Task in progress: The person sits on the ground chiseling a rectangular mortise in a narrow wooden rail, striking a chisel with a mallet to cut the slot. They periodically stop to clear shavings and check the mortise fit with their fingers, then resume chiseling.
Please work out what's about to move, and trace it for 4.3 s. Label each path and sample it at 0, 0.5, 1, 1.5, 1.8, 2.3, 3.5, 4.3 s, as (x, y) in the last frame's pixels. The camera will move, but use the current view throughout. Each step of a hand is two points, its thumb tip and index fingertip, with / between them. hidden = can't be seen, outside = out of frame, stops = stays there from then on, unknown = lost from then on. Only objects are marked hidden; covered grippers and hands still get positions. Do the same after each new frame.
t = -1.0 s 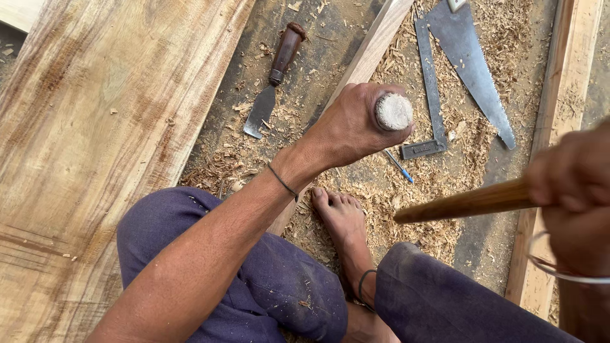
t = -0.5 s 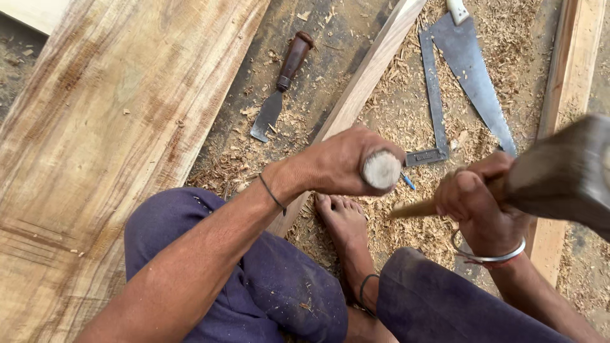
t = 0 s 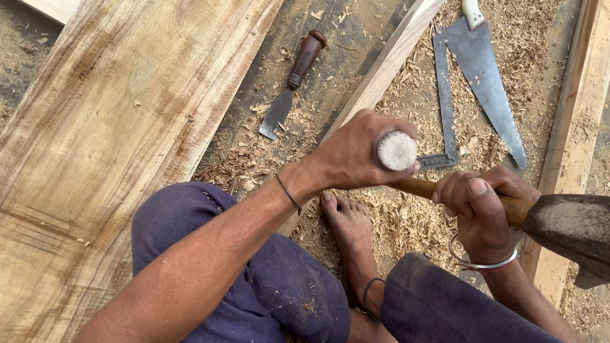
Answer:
chisel with round, flattened wooden handle end: (396, 152) (386, 127) (370, 131) (372, 132) (382, 147) (390, 128) (381, 153) (403, 132)
iron-headed mallet with wooden handle: (519, 212) (516, 214) (544, 174) (499, 224) (484, 181) (520, 219) (470, 180) (509, 205)
left hand: (420, 169)/(416, 149) (410, 150)/(404, 121) (398, 157)/(393, 131) (397, 154)/(385, 146) (406, 157)/(397, 145) (416, 150)/(409, 131) (409, 174)/(408, 151) (428, 155)/(416, 140)
right hand: (479, 183)/(477, 208) (475, 185)/(473, 209) (460, 191)/(462, 180) (522, 174)/(514, 191) (427, 196)/(429, 189) (482, 197)/(472, 215) (445, 200)/(451, 188) (460, 185)/(463, 204)

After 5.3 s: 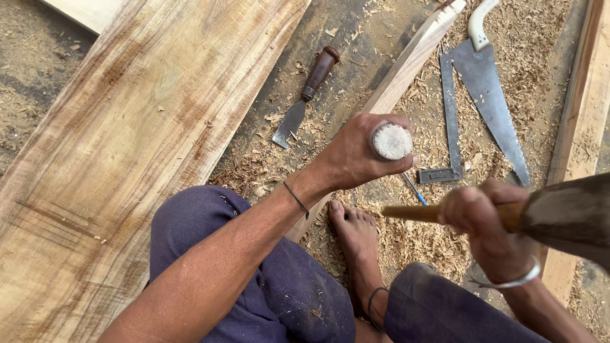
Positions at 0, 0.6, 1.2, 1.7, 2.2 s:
chisel with round, flattened wooden handle end: (391, 142) (383, 153) (402, 153) (412, 156) (400, 164)
iron-headed mallet with wooden handle: (517, 215) (499, 156) (517, 223) (507, 222) (568, 191)
left hand: (415, 162)/(407, 144) (412, 174)/(399, 159) (423, 169)/(418, 155) (427, 174)/(426, 157) (415, 185)/(412, 166)
right hand: (483, 196)/(490, 228) (457, 185)/(461, 194) (481, 202)/(474, 220) (543, 181)/(539, 209) (333, 212)/(330, 196)

